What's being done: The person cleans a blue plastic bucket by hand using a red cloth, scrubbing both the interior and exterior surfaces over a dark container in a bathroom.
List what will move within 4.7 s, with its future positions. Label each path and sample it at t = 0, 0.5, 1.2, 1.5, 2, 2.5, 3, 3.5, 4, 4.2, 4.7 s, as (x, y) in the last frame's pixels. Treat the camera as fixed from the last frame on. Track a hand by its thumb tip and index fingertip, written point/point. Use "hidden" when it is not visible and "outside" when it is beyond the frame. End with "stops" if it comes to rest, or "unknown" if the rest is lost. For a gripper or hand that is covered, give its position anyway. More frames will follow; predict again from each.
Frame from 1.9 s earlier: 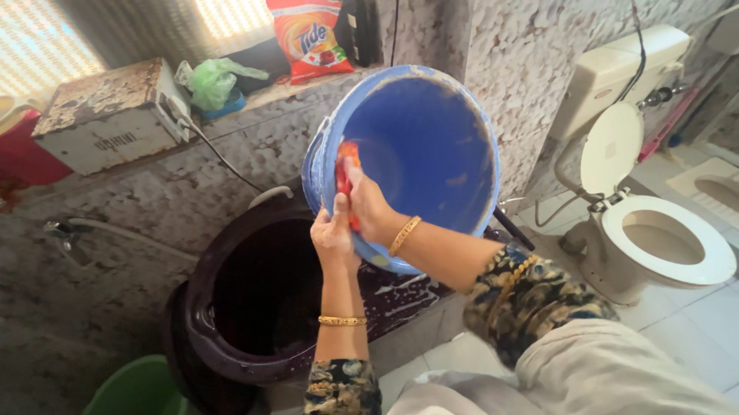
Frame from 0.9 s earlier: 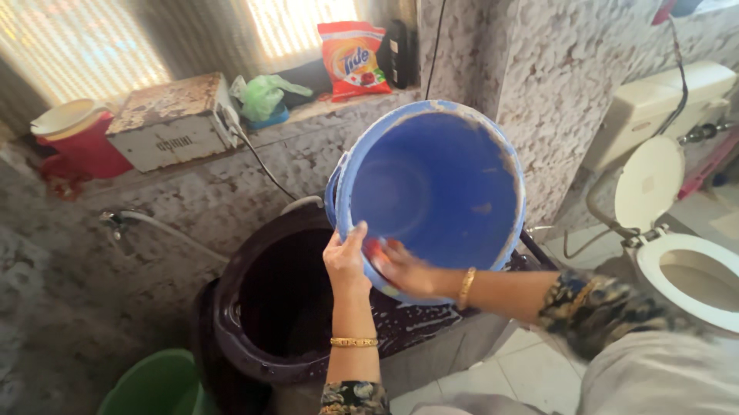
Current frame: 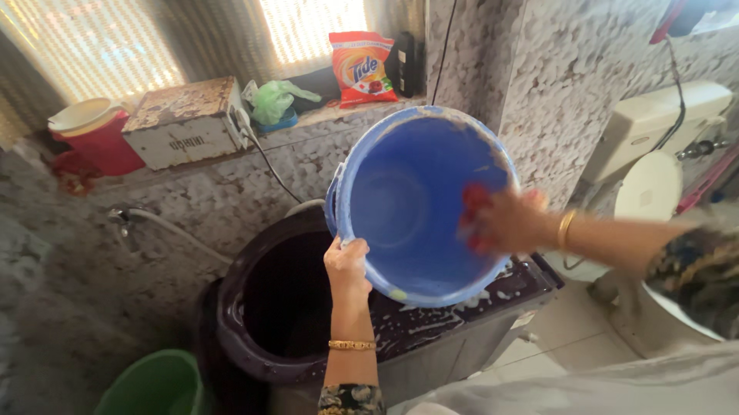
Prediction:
blue plastic bucket: (425, 205) (441, 225) (413, 207) (409, 219) (434, 217) (455, 231) (437, 223) (440, 229) (433, 229) (423, 226) (405, 226)
red cloth: (476, 214) (347, 208) (471, 137) (490, 212) (513, 191) (422, 181) (487, 164) (443, 179) (488, 176) (448, 161) (480, 214)
left hand: (363, 244)/(364, 238) (375, 237)/(373, 227) (358, 251)/(349, 225) (365, 257)/(356, 234) (399, 192)/(387, 166) (419, 190)/(409, 186) (381, 218)/(371, 213) (412, 198)/(403, 190) (384, 206)/(376, 197) (376, 205)/(369, 196) (351, 236)/(340, 237)
right hand: (482, 252)/(474, 238) (365, 210)/(347, 215) (457, 161)/(466, 141) (480, 212)/(477, 203) (504, 185)/(505, 175) (428, 178)/(426, 162) (470, 173)/(474, 151) (445, 183)/(454, 166) (480, 187)/(491, 170) (452, 169)/(464, 149) (475, 209)/(476, 203)

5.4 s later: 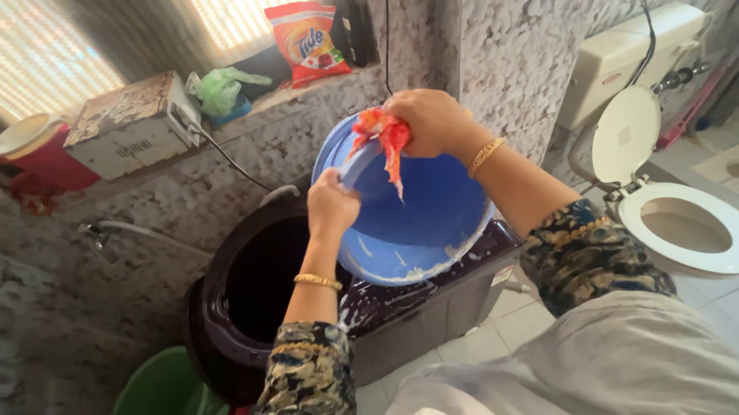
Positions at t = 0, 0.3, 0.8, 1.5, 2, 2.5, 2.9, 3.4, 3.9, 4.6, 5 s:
blue plastic bucket: (404, 201) (387, 190) (403, 196) (402, 187) (395, 189) (387, 173) (387, 174) (401, 187) (413, 190) (410, 208) (414, 207)
red cloth: (382, 136) (430, 120) (396, 142) (346, 170) (422, 120) (345, 240) (348, 244) (378, 114) (342, 210) (413, 203) (373, 182)
left hand: (347, 183)/(339, 176) (331, 205)/(320, 196) (330, 217)/(326, 210) (332, 202)/(332, 190) (325, 233)/(328, 223) (314, 208)/(320, 202) (310, 206)/(317, 200) (323, 222)/(330, 207) (335, 230)/(340, 216) (328, 247)/(331, 228) (328, 250)/(331, 244)
right hand: (395, 141)/(387, 118) (419, 136)/(423, 105) (407, 160)/(391, 145) (341, 183)/(334, 176) (438, 159)/(416, 152) (321, 215)/(325, 215) (333, 230)/(324, 214) (405, 128)/(386, 124) (344, 189)/(336, 200) (387, 235)/(380, 229) (371, 190)/(370, 183)

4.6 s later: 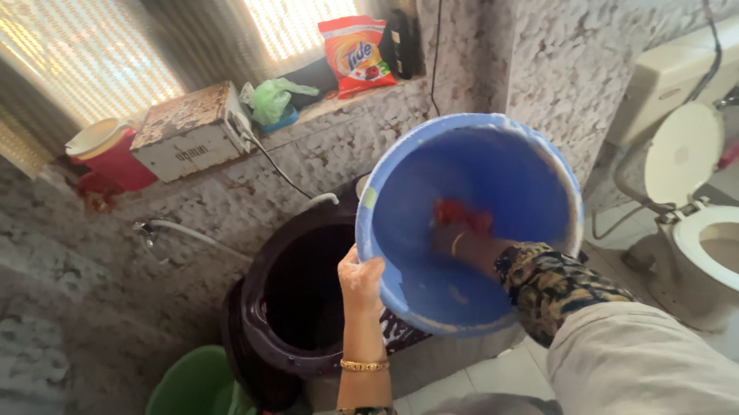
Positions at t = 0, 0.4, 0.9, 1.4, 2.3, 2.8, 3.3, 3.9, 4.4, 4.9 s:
blue plastic bucket: (469, 224) (473, 223) (463, 207) (424, 188) (438, 209) (445, 204) (453, 196) stops
red cloth: (461, 217) (418, 193) (406, 260) (447, 190) (481, 153) (423, 116) (423, 122) (428, 154) (442, 146) (441, 147)
left hand: (380, 261)/(384, 242) (380, 265)/(383, 258) (378, 239)/(378, 230) (422, 187)/(401, 176) (397, 175)/(371, 181) (392, 131)/(375, 152) (402, 168)/(409, 152) (398, 197)/(404, 181) (386, 231)/(370, 193) (386, 217)/(359, 201)
right hand: (433, 248)/(424, 242) (416, 202)/(415, 194) (397, 266)/(380, 242) (476, 219)/(431, 191) (484, 137)/(471, 137) (395, 160)/(402, 144) (408, 148)/(414, 135) (414, 143)/(420, 129) (435, 128)/(430, 116) (435, 124)/(428, 120)

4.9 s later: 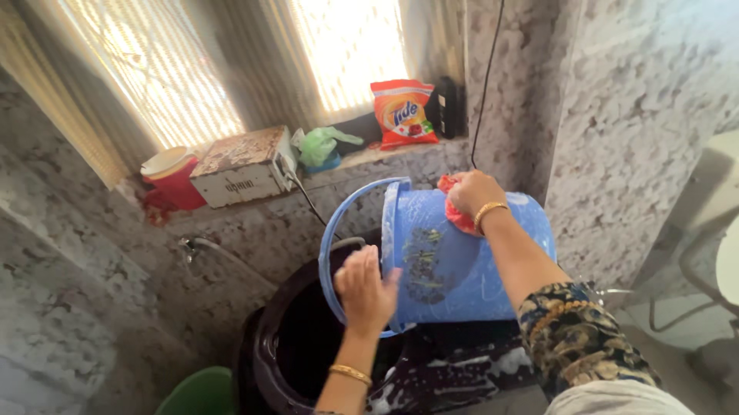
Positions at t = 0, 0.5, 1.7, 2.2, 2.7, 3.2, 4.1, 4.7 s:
blue plastic bucket: (462, 256) (457, 250) (444, 232) (446, 223) (439, 223) (446, 223) (445, 230) (447, 242)
red cloth: (456, 207) (405, 204) (412, 226) (400, 195) (417, 222) (401, 191) (428, 198) (493, 208)
left hand: (389, 267)/(365, 248) (389, 251)/(381, 241) (406, 267)/(384, 246) (401, 272)/(386, 243) (408, 267)/(382, 239) (408, 278)/(386, 245) (416, 293)/(400, 264) (421, 323)/(421, 316)
right hand: (452, 186)/(446, 181) (393, 236)/(388, 224) (401, 255)/(389, 239) (390, 181)/(387, 181) (405, 256)/(397, 235) (387, 181)/(379, 174) (416, 187)/(411, 185) (483, 191)/(481, 188)

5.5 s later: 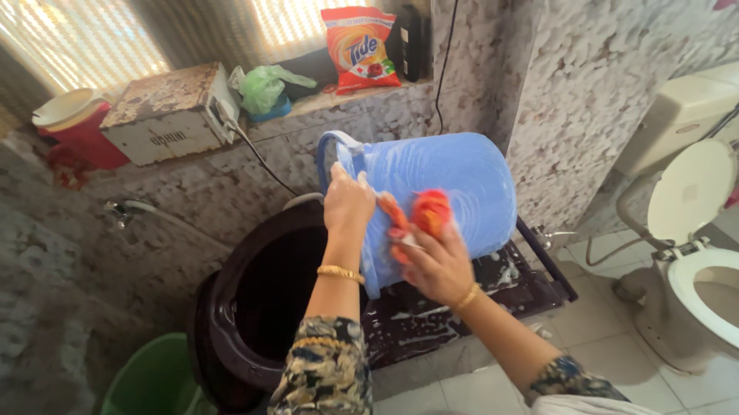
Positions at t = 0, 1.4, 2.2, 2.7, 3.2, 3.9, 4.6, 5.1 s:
blue plastic bucket: (425, 207) (440, 233) (442, 207) (433, 216) (446, 225) (434, 219) (429, 239) (432, 244)
red cloth: (420, 219) (388, 195) (415, 162) (382, 197) (386, 178) (395, 183) (458, 229) (400, 183)
left hand: (365, 173)/(340, 167) (368, 227)/(344, 204) (383, 252)/(365, 241) (376, 273)/(370, 264) (385, 294)/(381, 286) (376, 284)/(368, 286) (356, 196)/(342, 204) (360, 214)/(341, 220)
right hand: (412, 261)/(408, 235) (369, 187)/(365, 183) (400, 147)/(396, 142) (372, 203)/(363, 191) (367, 161)/(361, 159) (392, 163)/(385, 161) (454, 225)/(451, 204) (394, 163)/(392, 170)

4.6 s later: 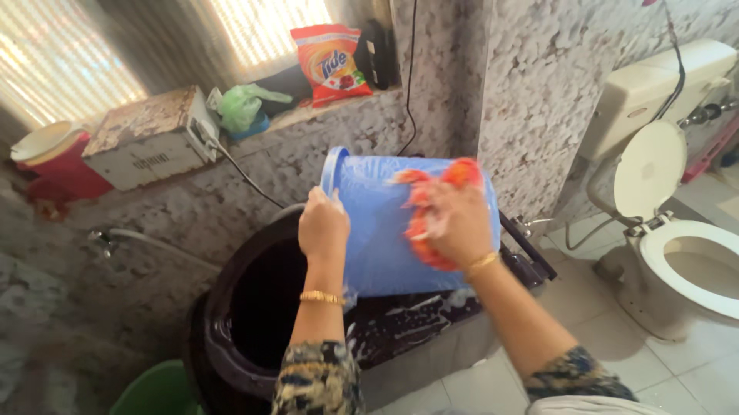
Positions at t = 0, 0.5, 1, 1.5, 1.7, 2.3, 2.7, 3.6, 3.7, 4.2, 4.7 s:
red cloth: (434, 212) (378, 177) (413, 216) (393, 160) (363, 190) (428, 167) (365, 187) (374, 180) (369, 194) (462, 183) (405, 199)
left hand: (338, 191)/(324, 200) (342, 206)/(324, 214) (339, 202)/(321, 197) (342, 209)/(323, 202) (342, 211)/(321, 199) (342, 214)/(328, 212) (342, 219)/(326, 213) (349, 240)/(340, 242) (350, 240)/(341, 242) (366, 267)/(350, 266) (346, 200)/(324, 197)
right hand: (431, 209)/(426, 190) (371, 158)/(369, 165) (406, 233)/(394, 211) (377, 148)/(391, 158) (351, 179)/(347, 176) (412, 149)/(418, 156) (342, 179)/(347, 168) (357, 164)/(353, 164) (344, 183)/(345, 175) (455, 157)/(463, 157) (394, 219)/(383, 201)

